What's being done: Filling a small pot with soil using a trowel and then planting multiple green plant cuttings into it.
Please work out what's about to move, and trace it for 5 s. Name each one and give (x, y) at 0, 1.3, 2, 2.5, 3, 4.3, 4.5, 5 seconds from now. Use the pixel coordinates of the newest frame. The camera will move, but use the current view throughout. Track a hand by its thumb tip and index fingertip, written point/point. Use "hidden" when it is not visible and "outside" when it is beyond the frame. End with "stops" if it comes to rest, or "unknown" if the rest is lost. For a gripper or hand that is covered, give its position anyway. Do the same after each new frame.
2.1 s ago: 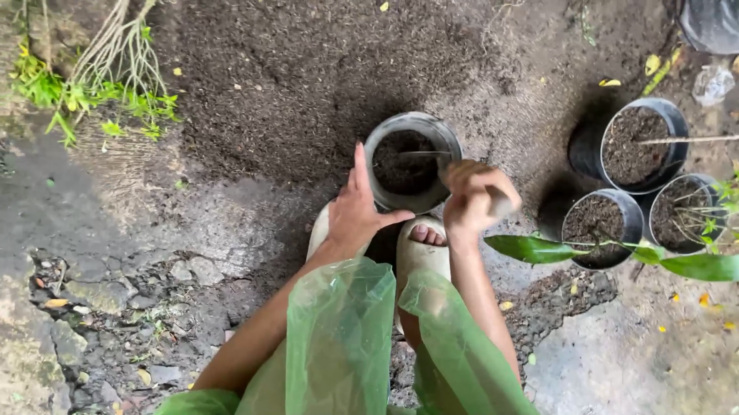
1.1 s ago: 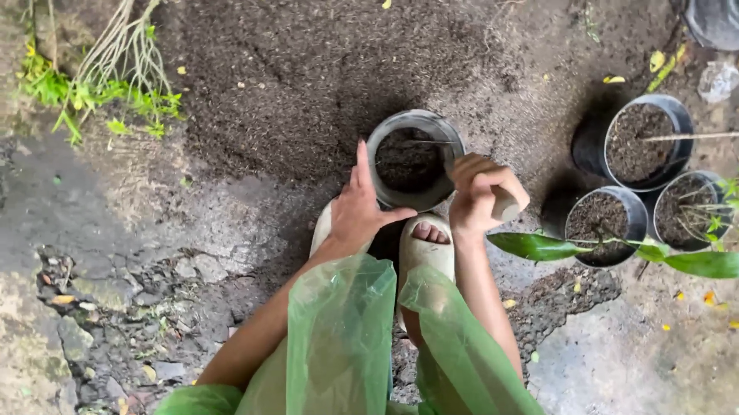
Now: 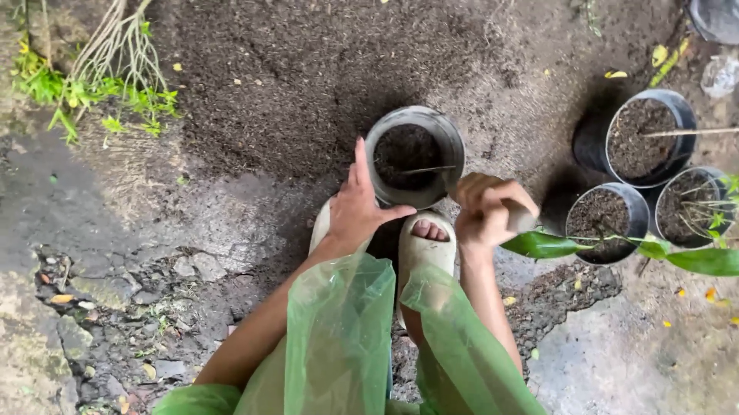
metal trowel with wooden handle: (461, 188) (447, 184) (444, 179) (447, 178) (436, 179) (455, 177) (462, 181) (459, 175)
right hand: (485, 193)/(483, 212) (462, 173)/(464, 196) (461, 176)/(458, 199) (462, 170)/(458, 195) (445, 167)/(446, 194) (477, 172)/(474, 191) (494, 182)/(488, 204) (497, 177)/(487, 193)

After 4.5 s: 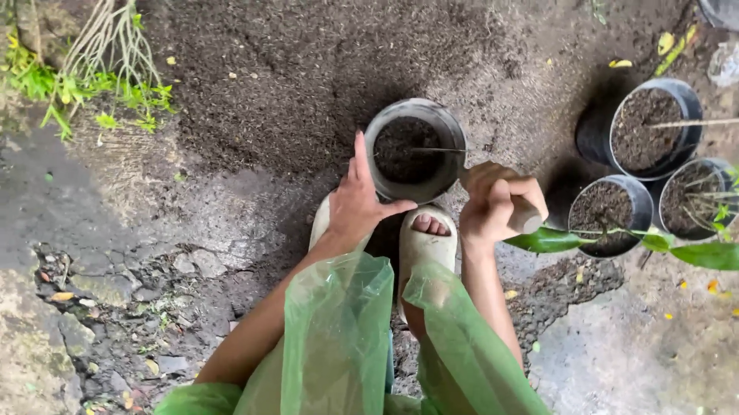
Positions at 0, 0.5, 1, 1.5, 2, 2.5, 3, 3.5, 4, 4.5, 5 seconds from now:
metal trowel with wooden handle: (469, 176) (465, 171) (468, 171) (473, 172) (469, 176) (456, 173) (448, 172) (444, 156) (444, 158) (436, 159) (435, 161)
right hand: (502, 178)/(495, 200) (505, 172)/(494, 189) (504, 174)/(489, 191) (510, 174)/(500, 193) (503, 178)/(493, 197) (491, 174)/(481, 191) (484, 171)/(482, 188) (469, 150)/(461, 169) (468, 149)/(462, 170) (450, 148)/(445, 171) (448, 151)/(443, 174)

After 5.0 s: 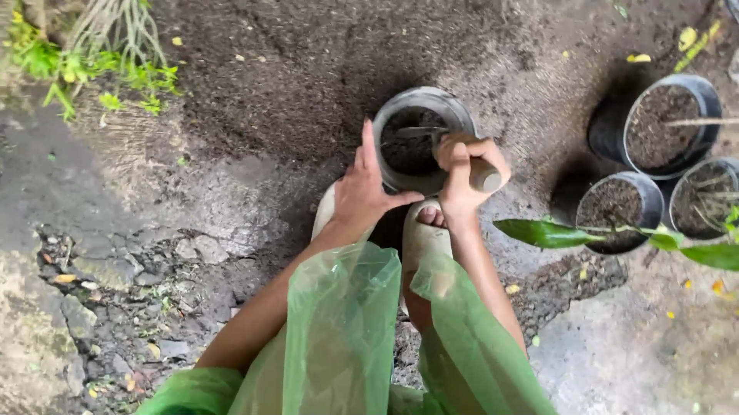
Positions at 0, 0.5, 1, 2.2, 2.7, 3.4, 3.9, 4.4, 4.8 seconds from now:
metal trowel with wooden handle: (441, 149) (453, 165) (443, 156) (440, 154) (435, 157) (438, 154) (442, 160) (448, 159) (441, 161)
right hand: (455, 139)/(449, 162) (488, 161)/(482, 180) (459, 150)/(455, 169) (455, 151)/(449, 162) (449, 154)/(443, 170) (452, 154)/(446, 170) (462, 164)/(456, 176) (474, 162)/(466, 177) (459, 161)/(451, 176)

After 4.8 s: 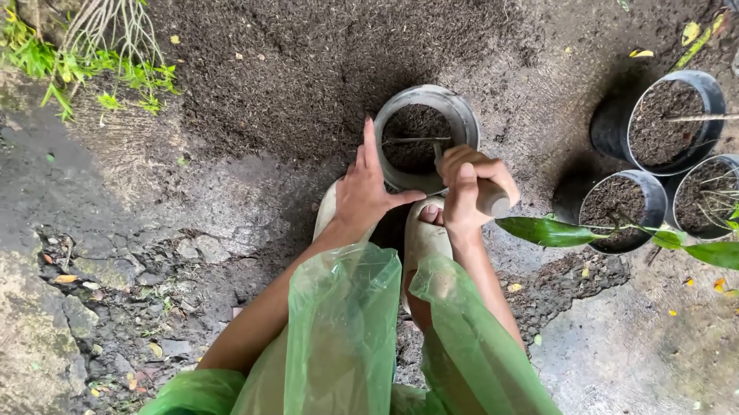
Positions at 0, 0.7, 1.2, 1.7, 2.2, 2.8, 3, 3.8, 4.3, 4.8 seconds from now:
metal trowel with wooden handle: (445, 164) (444, 154) (437, 159) (436, 161) (439, 166) (463, 166) (455, 164) (445, 162) (440, 158) (452, 156)
right hand: (464, 163)/(454, 179) (460, 148)/(452, 168) (454, 159)/(444, 179) (453, 165)/(444, 184) (461, 168)/(448, 185) (496, 166)/(489, 184) (486, 168)/(476, 183) (467, 163)/(458, 182) (462, 155)/(454, 169) (478, 151)/(471, 170)

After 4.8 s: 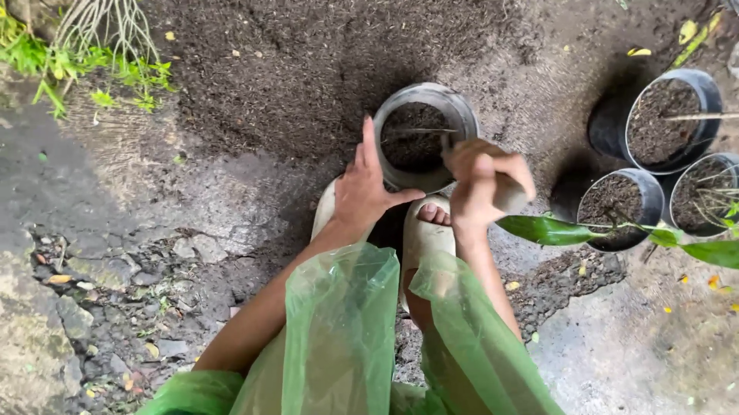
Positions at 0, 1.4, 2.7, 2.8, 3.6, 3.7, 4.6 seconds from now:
metal trowel with wooden handle: (451, 157) (459, 150) (419, 157) (416, 164) (427, 158) (421, 154) (407, 181)
left hand: (422, 194)/(364, 121) (420, 196)/(363, 122) (379, 188)/(362, 125) (382, 187)/(361, 124) (383, 174)/(362, 124) (386, 177)/(364, 123) (395, 179)/(359, 120)
right hand: (478, 152)/(471, 171) (455, 175)/(457, 159) (377, 195)/(394, 206) (381, 208)/(393, 219) (384, 165)/(390, 183) (370, 158)/(381, 175) (362, 197)/(372, 214)

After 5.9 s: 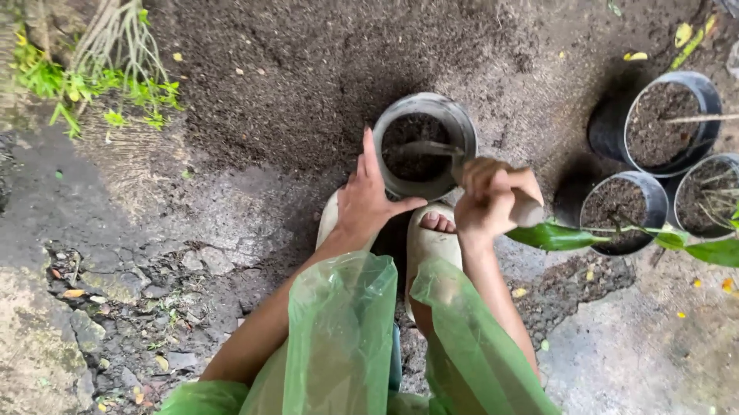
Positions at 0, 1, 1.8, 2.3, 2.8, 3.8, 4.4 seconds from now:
metal trowel with wooden handle: (463, 168) (458, 148) (463, 156) (468, 155) (468, 153) (460, 169) (457, 151)
right hand: (500, 174)/(491, 194) (463, 152)/(463, 171) (462, 169)/(454, 183) (480, 166)/(476, 181) (482, 164)/(481, 173) (465, 168)/(466, 184) (469, 144)/(469, 163)

